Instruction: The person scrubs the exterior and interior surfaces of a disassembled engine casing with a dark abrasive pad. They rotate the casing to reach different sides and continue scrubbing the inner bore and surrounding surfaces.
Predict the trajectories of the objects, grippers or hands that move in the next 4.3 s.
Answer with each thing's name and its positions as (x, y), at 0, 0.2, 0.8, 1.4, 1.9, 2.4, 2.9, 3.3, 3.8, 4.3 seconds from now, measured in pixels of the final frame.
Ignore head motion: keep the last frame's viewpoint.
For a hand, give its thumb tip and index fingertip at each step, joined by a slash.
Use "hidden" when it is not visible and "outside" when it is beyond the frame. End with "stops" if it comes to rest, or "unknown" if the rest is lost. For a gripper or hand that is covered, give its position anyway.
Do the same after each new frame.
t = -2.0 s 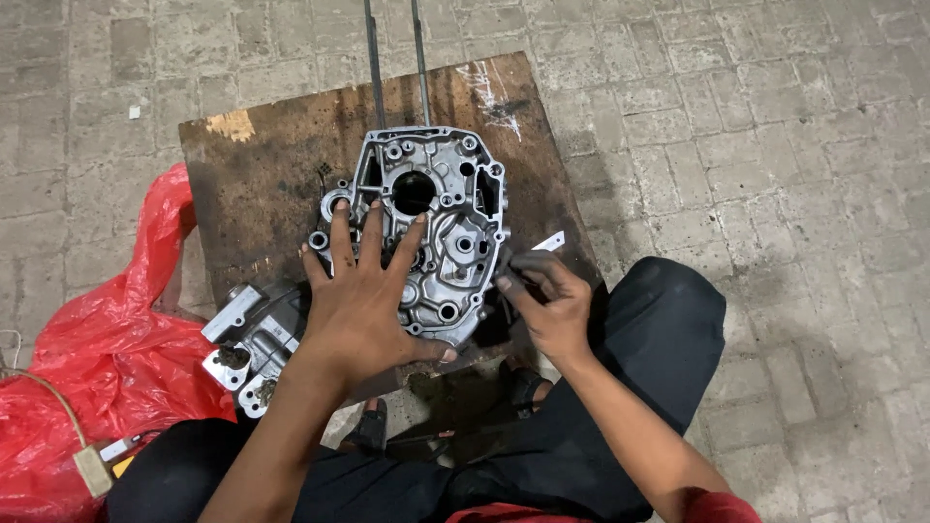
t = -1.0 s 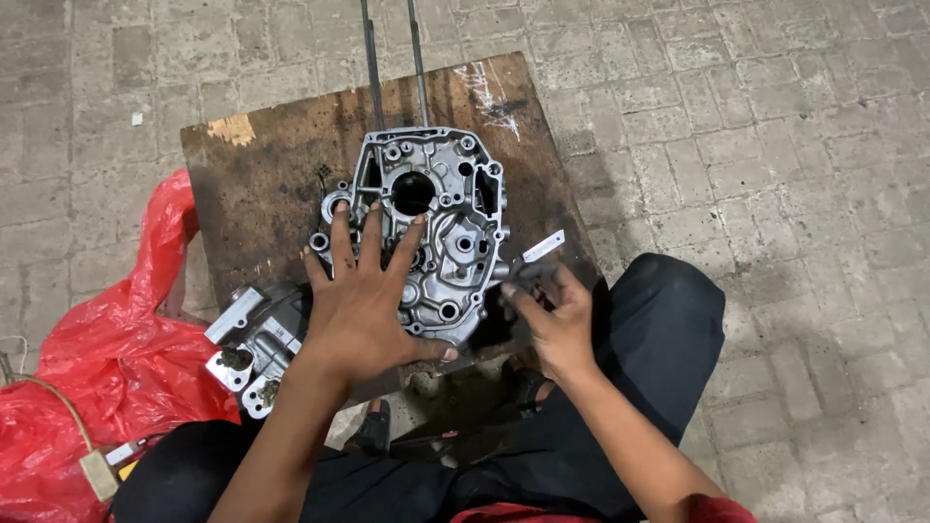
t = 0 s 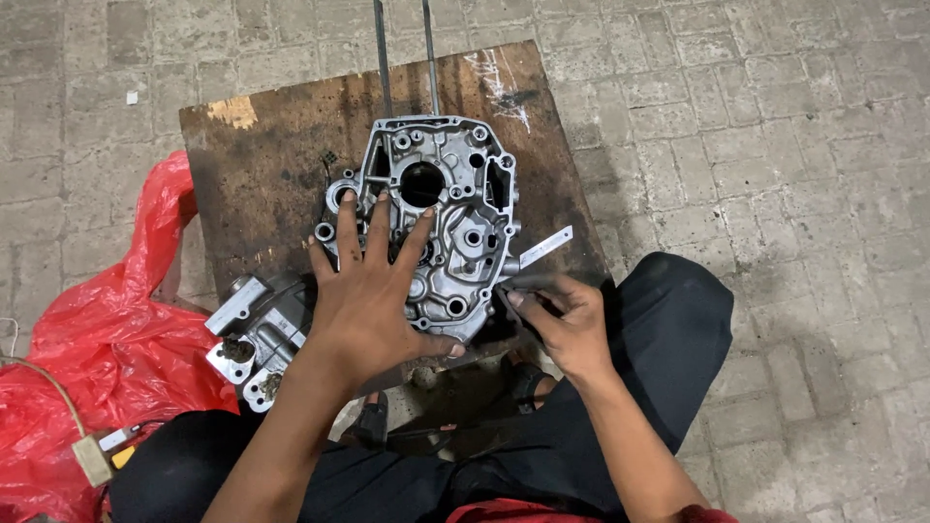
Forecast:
dark abrasive pad: (510, 295) (516, 290) (518, 287) (515, 284) (512, 288) (511, 289) (562, 249) (528, 223) (528, 233) (529, 224)
right hand: (516, 303)/(512, 285) (513, 293)/(517, 286) (512, 294)/(519, 286) (508, 285)/(519, 291) (508, 292)/(522, 292) (507, 290)/(522, 294) (558, 254)/(566, 237) (520, 221)/(513, 218) (527, 241)/(524, 227) (527, 221)/(521, 218)

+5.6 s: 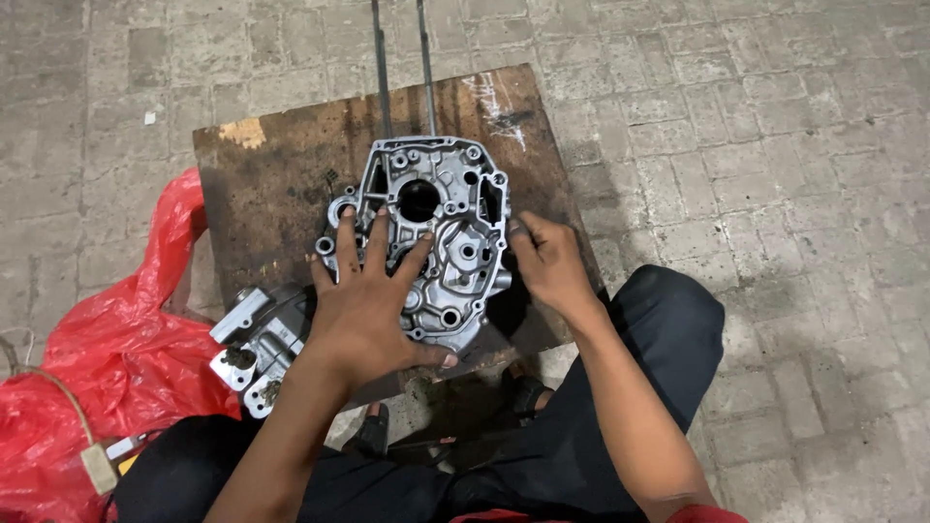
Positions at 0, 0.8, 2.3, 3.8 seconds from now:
dark abrasive pad: (514, 228) (513, 283) (505, 311) (468, 346)
left hand: (448, 363)/(425, 237) (428, 360)/(431, 243) (431, 352)/(432, 244) (428, 352)/(429, 243)
right hand: (517, 237)/(513, 250) (515, 284)/(518, 275) (503, 314)/(509, 316) (456, 345)/(480, 345)

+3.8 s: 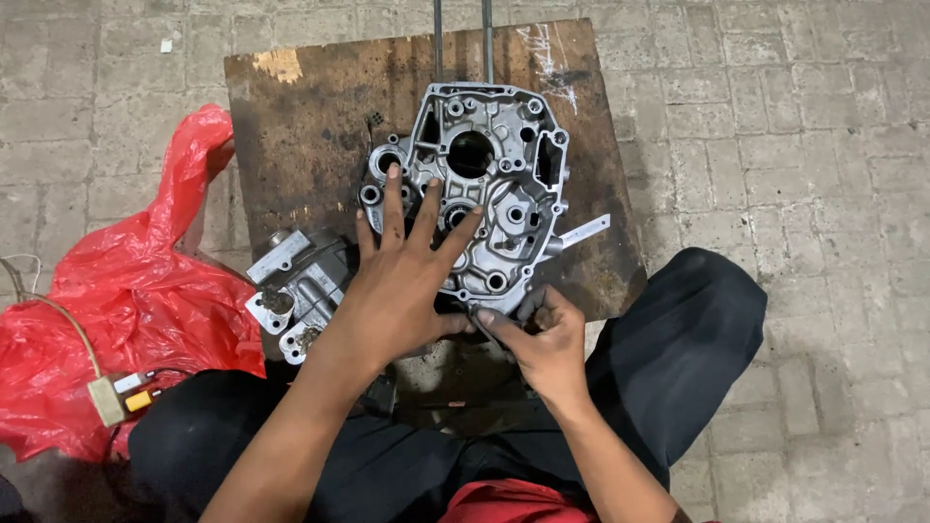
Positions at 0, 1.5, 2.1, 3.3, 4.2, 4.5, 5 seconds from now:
dark abrasive pad: (501, 320) (460, 217) (463, 212) (466, 230) (465, 213) (465, 208) (484, 182)
left hand: (459, 323)/(475, 211) (457, 322)/(440, 154) (455, 319)/(448, 158) (457, 319)/(447, 154) (456, 323)/(453, 153) (452, 325)/(454, 152) (454, 316)/(426, 147)
right hand: (489, 317)/(513, 320) (458, 232)/(462, 205) (465, 225)/(478, 218) (468, 249)/(482, 232) (467, 230)/(469, 222) (465, 228)/(464, 219) (480, 186)/(483, 172)

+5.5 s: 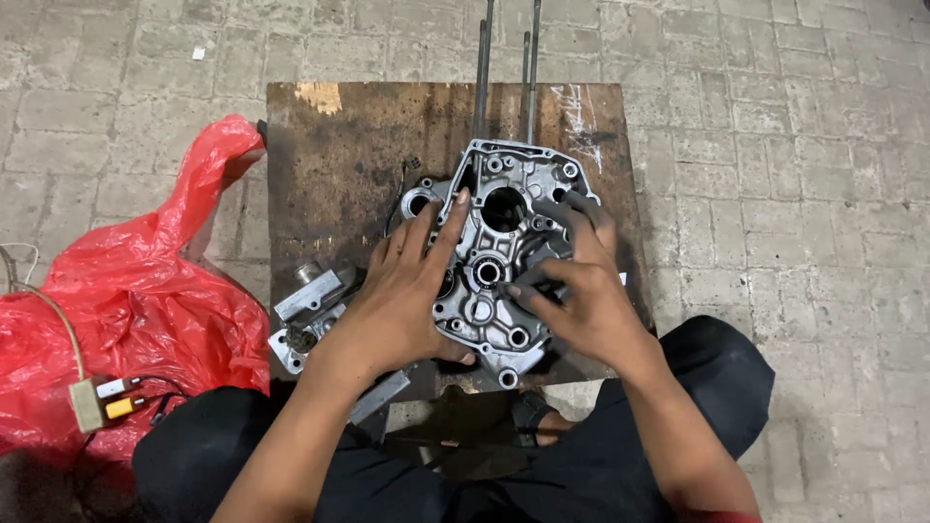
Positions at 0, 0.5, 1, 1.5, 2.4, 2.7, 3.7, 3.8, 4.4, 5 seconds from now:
dark abrasive pad: (538, 272) (547, 260) (547, 260) (547, 260) (530, 266) (533, 275) (526, 252) (522, 253) (524, 200) (502, 199)
right hand: (512, 284)/(524, 283) (502, 288)/(552, 198) (512, 268)/(541, 210) (512, 263)/(538, 216) (488, 340)/(499, 274) (465, 361)/(499, 279) (473, 298)/(494, 259) (497, 266)/(505, 256) (522, 194)/(517, 189) (508, 213)/(497, 210)

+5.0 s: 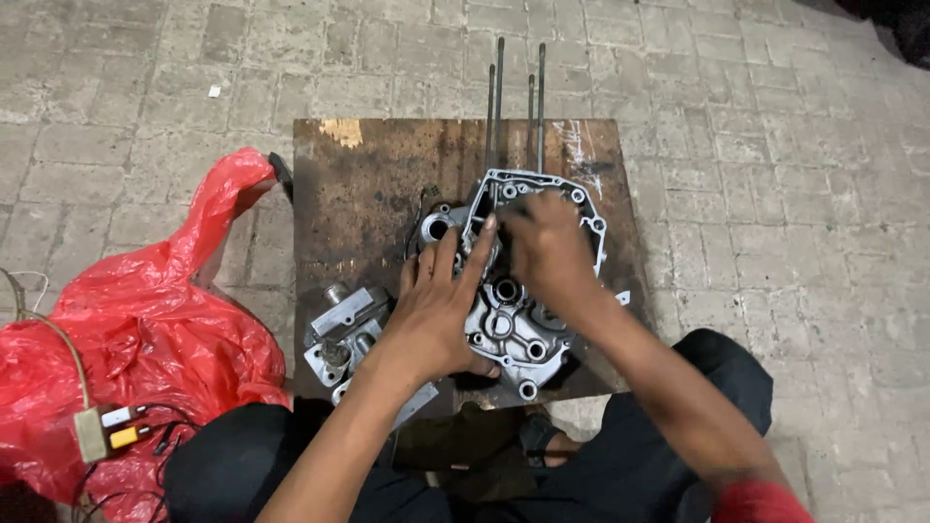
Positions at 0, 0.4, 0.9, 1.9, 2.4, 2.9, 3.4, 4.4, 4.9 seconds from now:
dark abrasive pad: (511, 216) (509, 221) (513, 224) (511, 220) (511, 234) (650, 161) (611, 241) (586, 232) (590, 222)
right hand: (518, 228)/(507, 227) (513, 242)/(504, 246) (521, 241)/(509, 239) (517, 237)/(507, 235) (510, 257)/(505, 257) (639, 164)/(644, 158) (610, 246)/(610, 252) (575, 244)/(583, 232) (576, 221)/(581, 226)

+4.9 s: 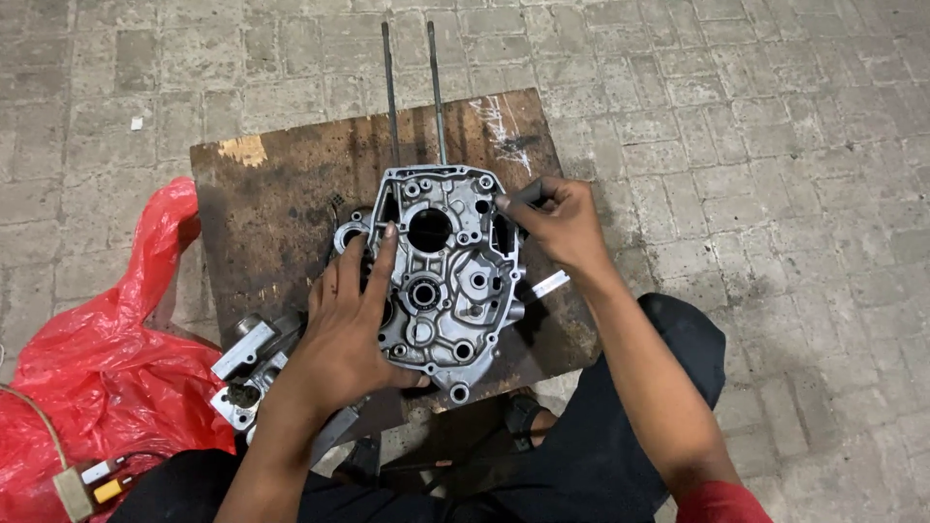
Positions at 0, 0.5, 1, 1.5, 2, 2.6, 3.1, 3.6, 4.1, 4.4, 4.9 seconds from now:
dark abrasive pad: (517, 199) (524, 207) (525, 203) (539, 193) (529, 209) (529, 204) (527, 197) (536, 236) (527, 238) (526, 237) (530, 245)
right hand: (501, 201)/(510, 205) (516, 212)/(516, 205) (512, 204)/(519, 212) (529, 199)/(527, 203) (519, 215)/(523, 222) (517, 199)/(519, 213) (512, 191)/(516, 202) (523, 240)/(530, 248) (512, 249)/(516, 236) (514, 247)/(516, 231) (518, 252)/(522, 239)

